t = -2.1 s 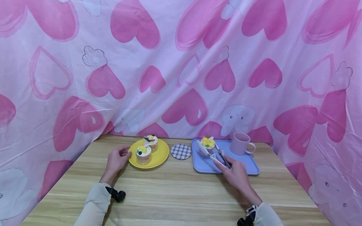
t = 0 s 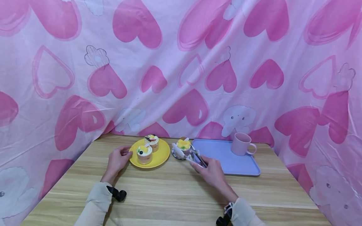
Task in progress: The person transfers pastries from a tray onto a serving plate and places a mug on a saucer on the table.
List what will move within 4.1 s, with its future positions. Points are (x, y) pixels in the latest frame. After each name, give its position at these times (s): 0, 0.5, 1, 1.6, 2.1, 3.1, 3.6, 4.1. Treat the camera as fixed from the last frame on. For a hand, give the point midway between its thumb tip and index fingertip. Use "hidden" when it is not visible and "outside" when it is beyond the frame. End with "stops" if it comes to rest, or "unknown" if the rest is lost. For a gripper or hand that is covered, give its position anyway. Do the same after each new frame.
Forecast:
cupcake with yellow fruit topping: (184, 147) (177, 147) (171, 148) (169, 149) (168, 149) (161, 147) stops
white-tipped metal tongs: (193, 161) (187, 160) (181, 161) (179, 161) (179, 161) (173, 159) (175, 162) (178, 163)
right hand: (194, 160) (188, 160) (182, 161) (181, 162) (179, 163) (174, 167) (177, 170) (182, 171)

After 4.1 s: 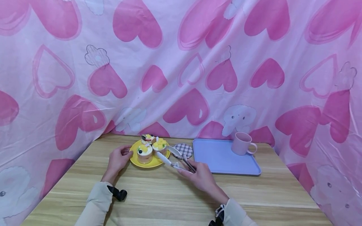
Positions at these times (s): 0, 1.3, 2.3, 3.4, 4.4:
white-tipped metal tongs: (178, 163) (185, 163) (197, 162) (211, 164) (229, 172)
right hand: (182, 171) (187, 170) (199, 164) (216, 166) (235, 172)

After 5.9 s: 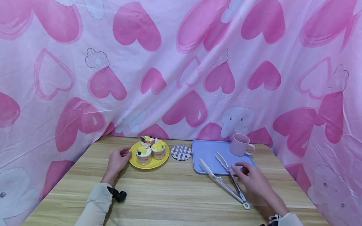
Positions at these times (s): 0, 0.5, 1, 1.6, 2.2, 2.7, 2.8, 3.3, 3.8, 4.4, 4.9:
pink mug: (240, 144) (240, 144) (240, 144) (240, 144) (239, 144) (239, 144) (239, 144) (239, 144) (237, 143) (229, 140) (220, 137)
left hand: (129, 150) (130, 138) (163, 145) (182, 155) (183, 162) (182, 169) (182, 169) (182, 166) stops
right hand: (235, 167) (246, 154) (253, 148) (252, 145) (252, 144) (251, 145) (250, 144) (252, 144) (249, 142) (240, 138) (232, 132)

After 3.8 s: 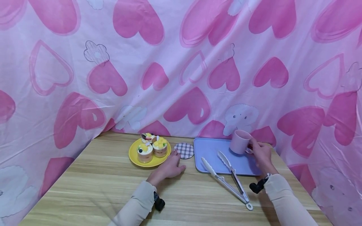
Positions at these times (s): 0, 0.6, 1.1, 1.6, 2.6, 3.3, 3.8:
pink mug: (240, 142) (233, 139) (224, 136) (214, 135) (195, 137) (186, 140) (185, 142)
right hand: (253, 141) (244, 137) (236, 131) (225, 131) (205, 135) (195, 137) (193, 136)

